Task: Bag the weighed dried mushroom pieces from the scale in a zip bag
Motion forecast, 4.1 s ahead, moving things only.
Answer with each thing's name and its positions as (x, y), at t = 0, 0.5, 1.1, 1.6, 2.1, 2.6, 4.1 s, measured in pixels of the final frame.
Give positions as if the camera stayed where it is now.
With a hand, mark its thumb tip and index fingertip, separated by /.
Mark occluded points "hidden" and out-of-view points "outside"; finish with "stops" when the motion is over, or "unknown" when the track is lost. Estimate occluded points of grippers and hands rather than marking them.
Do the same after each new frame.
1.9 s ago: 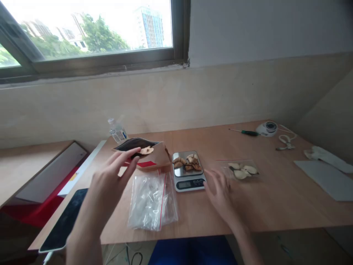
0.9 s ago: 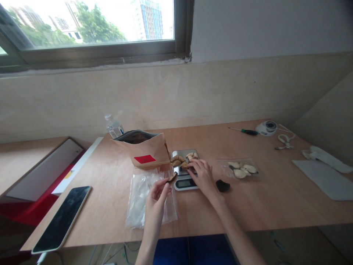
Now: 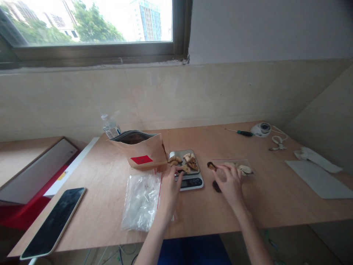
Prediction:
dark mushroom cap piece: (217, 186) (220, 186) (205, 183) (178, 168) (178, 167) (178, 167) (217, 202)
left hand: (181, 173)/(183, 170) (183, 170)/(186, 167) (160, 195)/(163, 193) (158, 199)/(162, 197) (159, 199)/(163, 197) (161, 200)/(164, 197) (211, 201)/(215, 199)
right hand: (215, 171)/(216, 167) (221, 189)/(221, 180) (210, 183)/(209, 182) (183, 165)/(181, 163) (206, 177)/(202, 173) (213, 186)/(208, 182) (227, 191)/(222, 186)

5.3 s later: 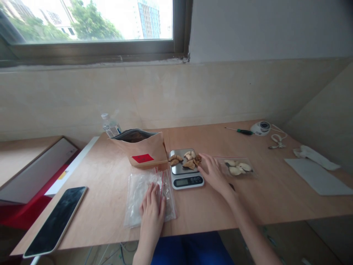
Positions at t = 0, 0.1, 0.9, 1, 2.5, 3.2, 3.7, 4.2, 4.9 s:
small curled mushroom piece: hidden hidden hidden hidden (194, 161) (196, 160) (196, 160) (199, 158) (201, 155)
knobbly brown mushroom piece: (197, 160) (197, 160) (202, 161) (207, 159) (211, 161) stops
right hand: (201, 166)/(199, 155) (198, 165)/(196, 154) (204, 162)/(202, 159) (209, 161)/(207, 157) (194, 163)/(191, 159) (218, 178)/(213, 173) (226, 186)/(223, 181) (204, 169)/(200, 165) (228, 189)/(225, 183)

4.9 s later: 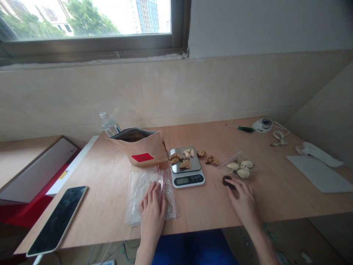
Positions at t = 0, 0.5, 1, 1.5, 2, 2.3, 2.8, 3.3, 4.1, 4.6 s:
clear zip bag with red seal: (151, 194) (151, 194) (151, 194) (151, 194) (151, 194) (151, 194) (146, 196) (139, 199) (173, 189) (170, 189)
stack of empty zip bags: (150, 196) (150, 196) (150, 196) (150, 196) (150, 196) (150, 196) (149, 199) (141, 206) (130, 207) (130, 207)
dark mushroom cap piece: (228, 181) (220, 180) (215, 175) (194, 162) (194, 162) (194, 162) (194, 162) (194, 162) (194, 162) hidden
left hand: (162, 196)/(160, 185) (162, 196)/(160, 184) (162, 197)/(161, 185) (161, 197)/(160, 185) (161, 196)/(160, 185) (158, 194)/(161, 185) (153, 195)/(152, 190) (134, 195)/(133, 197) (158, 179)/(159, 182) (154, 179)/(158, 181)
right hand: (229, 187)/(226, 181) (215, 176)/(211, 174) (213, 170)/(207, 165) (214, 173)/(210, 168) (224, 180)/(218, 179) (224, 182)/(218, 180) (225, 183)/(219, 181) (203, 190)/(197, 188) (194, 184)/(188, 186) (186, 167)/(185, 161)

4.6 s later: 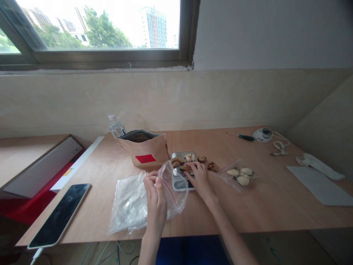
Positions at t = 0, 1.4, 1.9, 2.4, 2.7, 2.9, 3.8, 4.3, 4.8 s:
clear zip bag with red seal: (171, 188) hidden (169, 193) (173, 191) (174, 192) (174, 188) (175, 187) (173, 185) (178, 185)
tan mushroom slice with dark back: (186, 169) hidden (174, 196) hidden hidden hidden hidden hidden hidden
dark mushroom cap piece: hidden hidden (170, 195) (174, 192) (176, 193) (175, 190) hidden hidden hidden
long brown mushroom pieces: (177, 163) (175, 163) (175, 164) (175, 161) (166, 175) (168, 178) (168, 176) (167, 177) hidden
pale mushroom pieces: (190, 158) (190, 158) (190, 158) (190, 158) (190, 158) (188, 160) (177, 178) (182, 177) (185, 187)
right hand: (186, 171)/(185, 165) (179, 165)/(176, 159) (178, 166)/(176, 165) (186, 167)/(182, 166) (173, 176)/(168, 176) (187, 159)/(182, 159) (182, 180)/(173, 175) (187, 186)/(186, 162) (194, 183)/(185, 175)

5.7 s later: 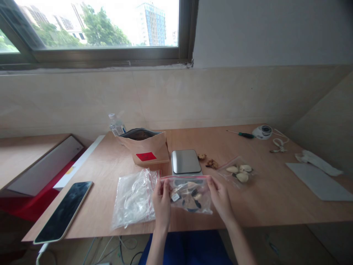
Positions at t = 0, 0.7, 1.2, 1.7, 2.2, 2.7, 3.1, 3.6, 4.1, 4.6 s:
clear zip bag with red seal: (188, 194) (189, 191) (189, 191) (190, 193) (190, 193) (191, 194) (187, 196) (183, 196) (184, 198) (180, 195)
pale mushroom pieces: (191, 188) (197, 186) (198, 186) (199, 188) (198, 189) (198, 190) hidden hidden hidden (184, 195)
left hand: (168, 180)/(170, 187) (171, 182)/(174, 184) (169, 183)/(170, 182) (169, 183)/(170, 183) (175, 184)/(176, 183) (174, 184)/(174, 184) (181, 188)/(181, 187) (176, 189)/(177, 187) (176, 189)/(176, 188) (164, 187)/(168, 190)
right hand: (208, 177)/(199, 181) (210, 180)/(204, 180) (211, 182)/(208, 181) (212, 183)/(210, 182) (208, 184)/(206, 182) (211, 185)/(208, 183) (186, 187)/(184, 189) (183, 185)/(182, 189) (184, 188)/(184, 191) (190, 185)/(188, 190)

